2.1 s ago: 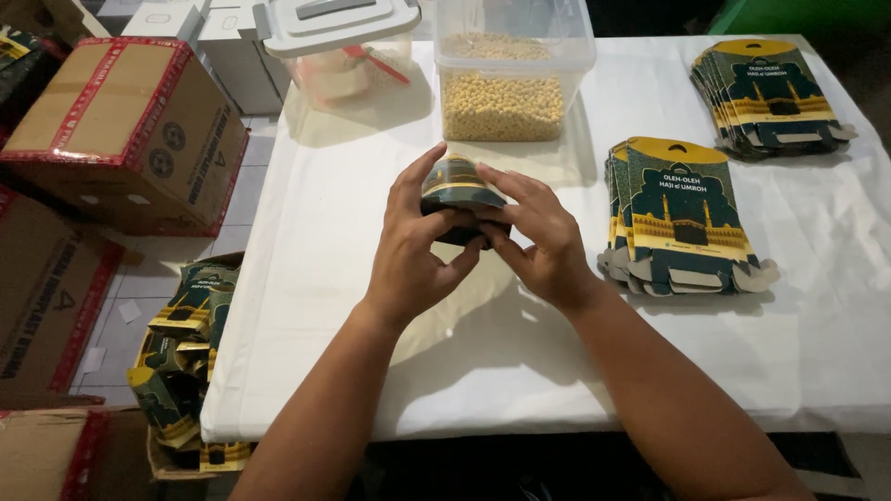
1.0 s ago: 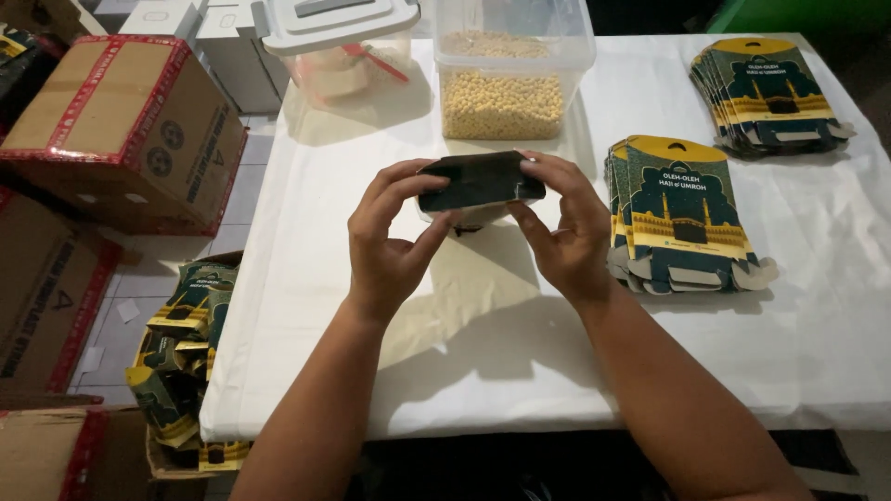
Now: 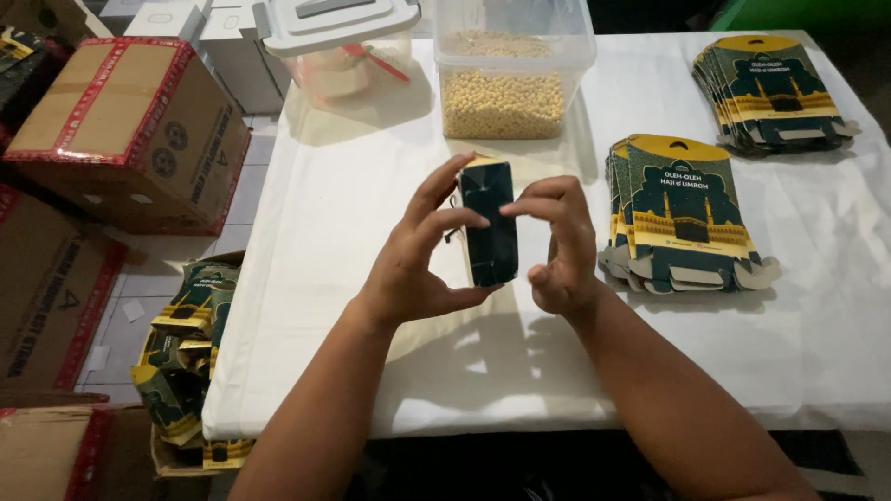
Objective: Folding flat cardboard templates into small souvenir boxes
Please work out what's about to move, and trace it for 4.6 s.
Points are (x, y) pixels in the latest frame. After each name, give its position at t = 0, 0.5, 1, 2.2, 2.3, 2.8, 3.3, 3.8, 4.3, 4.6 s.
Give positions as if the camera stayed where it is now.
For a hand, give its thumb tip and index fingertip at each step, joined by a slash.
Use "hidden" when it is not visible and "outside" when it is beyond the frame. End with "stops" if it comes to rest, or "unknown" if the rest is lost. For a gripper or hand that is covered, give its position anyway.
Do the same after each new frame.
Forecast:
green and yellow cardboard souvenir box: (486, 221) (491, 207) (488, 207) (479, 217) (479, 220) (473, 215) (481, 211) (492, 157) (482, 204) (473, 200)
left hand: (505, 283)/(487, 223) (493, 259)/(490, 221) (496, 256)/(475, 212) (486, 256)/(459, 198) (488, 264)/(463, 201) (475, 265)/(450, 211) (473, 228)/(469, 186) (429, 193)/(378, 151) (497, 254)/(426, 144) (491, 248)/(452, 186)
right hand: (534, 283)/(505, 211) (480, 234)/(521, 161) (501, 215)/(512, 157) (483, 257)/(507, 181) (481, 262)/(505, 190) (478, 250)/(505, 207) (477, 232)/(520, 176) (519, 192)/(583, 134) (484, 229)/(516, 160) (524, 227)/(501, 152)

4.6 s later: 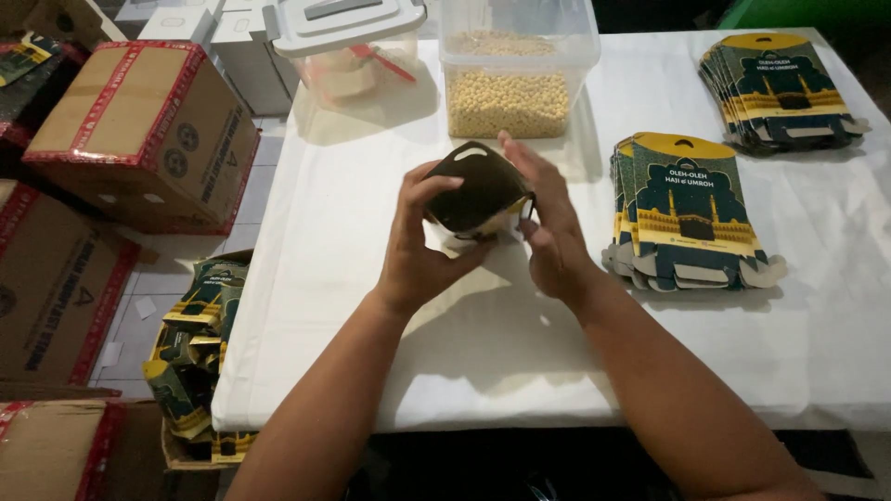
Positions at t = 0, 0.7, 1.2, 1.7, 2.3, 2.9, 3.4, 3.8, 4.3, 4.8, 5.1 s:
green and yellow cardboard souvenir box: (477, 195) (482, 208) (470, 204) (469, 207) (468, 206) (470, 213) (462, 217) (478, 220) (409, 214) (175, 282) (216, 320)
left hand: (495, 243)/(457, 181) (483, 232)/(480, 182) (491, 237)/(428, 156) (426, 204)/(397, 143) (421, 196)/(418, 152) (431, 192)/(431, 202) (436, 197)/(441, 218) (422, 186)/(439, 164) (403, 252)/(377, 214) (140, 306)/(105, 290) (172, 268)/(145, 248)
right hand: (528, 222)/(506, 148) (508, 225)/(505, 220) (515, 205)/(511, 193) (496, 214)/(513, 189) (493, 211)/(520, 183) (494, 217)/(521, 190) (455, 236)/(457, 192) (523, 195)/(530, 190) (450, 277)/(450, 210) (452, 269)/(448, 237) (454, 264)/(450, 237)

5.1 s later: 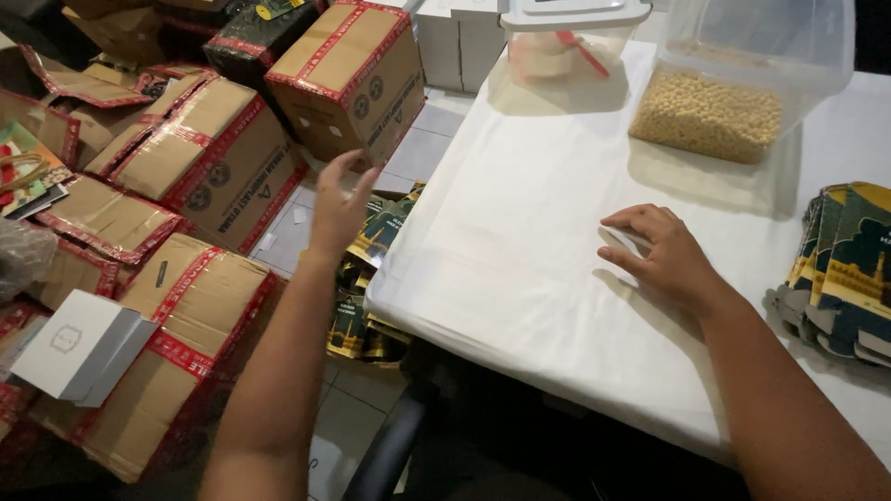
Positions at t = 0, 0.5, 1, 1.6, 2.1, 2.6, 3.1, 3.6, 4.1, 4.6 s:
green and yellow cardboard souvenir box: (863, 267) (863, 267) outside outside (645, 165) (667, 137) (661, 136) (703, 166) (695, 176) (688, 173)
left hand: (377, 174)/(361, 154) (642, 184)/(643, 169) (636, 216)/(638, 191) (641, 176)/(655, 174) (609, 151)/(621, 144) (641, 176)/(619, 111) (654, 216)/(612, 109) (687, 233)/(641, 126) (656, 176)/(663, 157) (668, 180)/(698, 167)
right hand: (601, 248)/(602, 224) (622, 228)/(623, 218) (825, 259)/outside outside (743, 164)/(792, 121) (683, 185)/(706, 137) (682, 213)/(705, 130) (710, 201)/(733, 165) (738, 213)/(766, 175) (709, 227)/(759, 195)

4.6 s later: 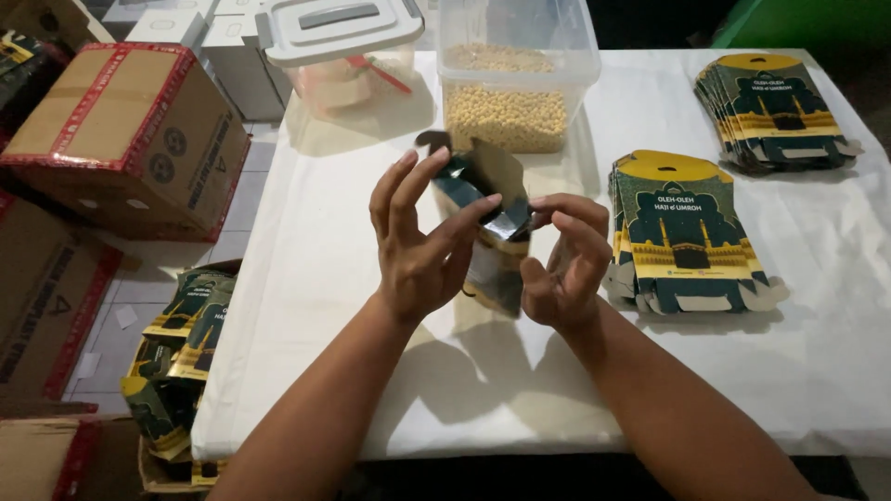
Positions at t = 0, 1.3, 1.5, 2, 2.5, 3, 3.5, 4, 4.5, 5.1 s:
green and yellow cardboard souvenir box: (484, 216) (478, 208) (475, 201) (506, 207) (490, 216) (487, 208) (494, 189) (508, 200) (512, 201) (490, 198)
left hand: (473, 220)/(496, 200) (475, 249)/(413, 170) (430, 213)/(405, 141) (508, 272)/(494, 218) (485, 256)/(472, 235) (493, 259)/(482, 235) (490, 228)/(464, 185) (476, 219)/(478, 195) (497, 233)/(492, 198) (465, 220)/(485, 196)
right hand: (526, 257)/(556, 218) (478, 255)/(526, 225) (511, 227)/(524, 204) (503, 269)/(498, 232) (504, 245)/(505, 243) (497, 247)/(493, 237) (504, 258)/(504, 222) (509, 225)/(521, 210) (505, 207)/(516, 214) (538, 202)/(514, 169)

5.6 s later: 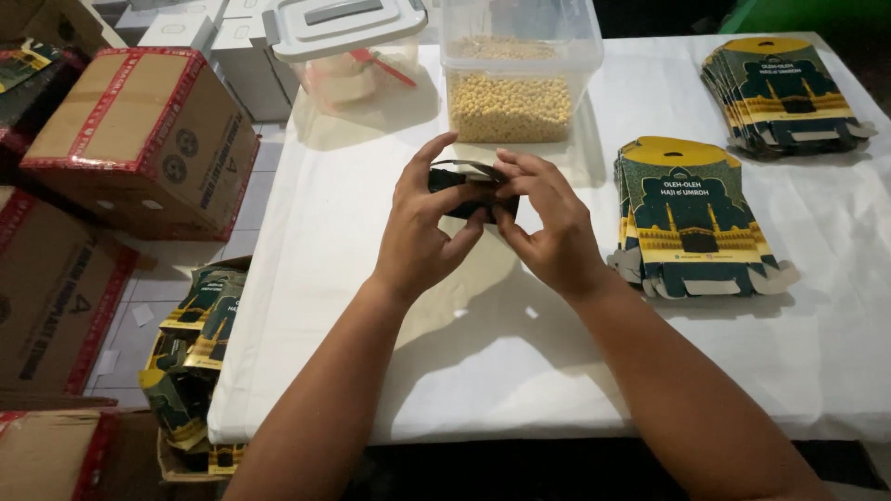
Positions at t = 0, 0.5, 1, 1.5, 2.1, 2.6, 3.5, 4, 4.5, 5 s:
green and yellow cardboard souvenir box: (472, 191) (477, 192) (471, 185) (493, 166) (475, 180) (503, 214) (496, 193) (492, 183) (488, 198) (493, 169)
left hand: (481, 212)/(488, 192) (488, 216)/(484, 197) (484, 206)/(475, 196) (471, 194)/(454, 169) (458, 195)/(424, 145) (525, 270)/(503, 214) (525, 242)/(485, 190) (479, 217)/(428, 123) (493, 223)/(467, 176) (470, 194)/(444, 147)
right hand: (497, 204)/(498, 193) (497, 196)/(500, 177) (484, 208)/(488, 177) (522, 184)/(536, 154) (479, 233)/(507, 182) (546, 261)/(536, 168) (496, 222)/(519, 146) (497, 212)/(532, 143) (483, 226)/(507, 172) (507, 187)/(564, 139)

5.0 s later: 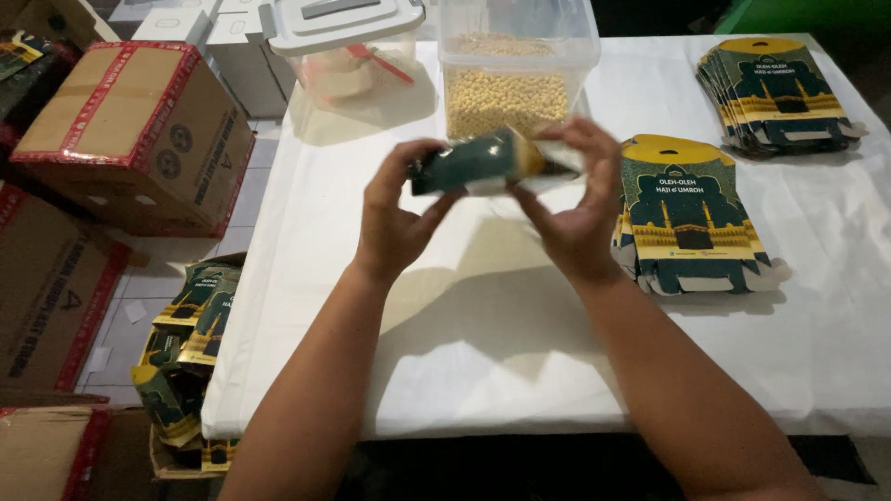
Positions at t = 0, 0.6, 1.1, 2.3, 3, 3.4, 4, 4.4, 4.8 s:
green and yellow cardboard souvenir box: (490, 164) (501, 158) (490, 191) (482, 186) (473, 191) (475, 199) (478, 205) (479, 207) (391, 183)
left hand: (467, 190)/(441, 142) (468, 185)/(383, 114) (499, 219)/(414, 113) (480, 220)/(476, 146) (433, 185)/(420, 131) (451, 189)/(440, 192) (426, 171)/(443, 201) (447, 186)/(451, 152) (398, 221)/(367, 158)
right hand: (504, 182)/(561, 134) (519, 177)/(583, 120) (485, 218)/(547, 124) (537, 225)/(500, 186) (513, 189)/(523, 173) (492, 205)/(518, 180) (504, 195)/(496, 179) (527, 185)/(499, 173) (458, 247)/(462, 198)

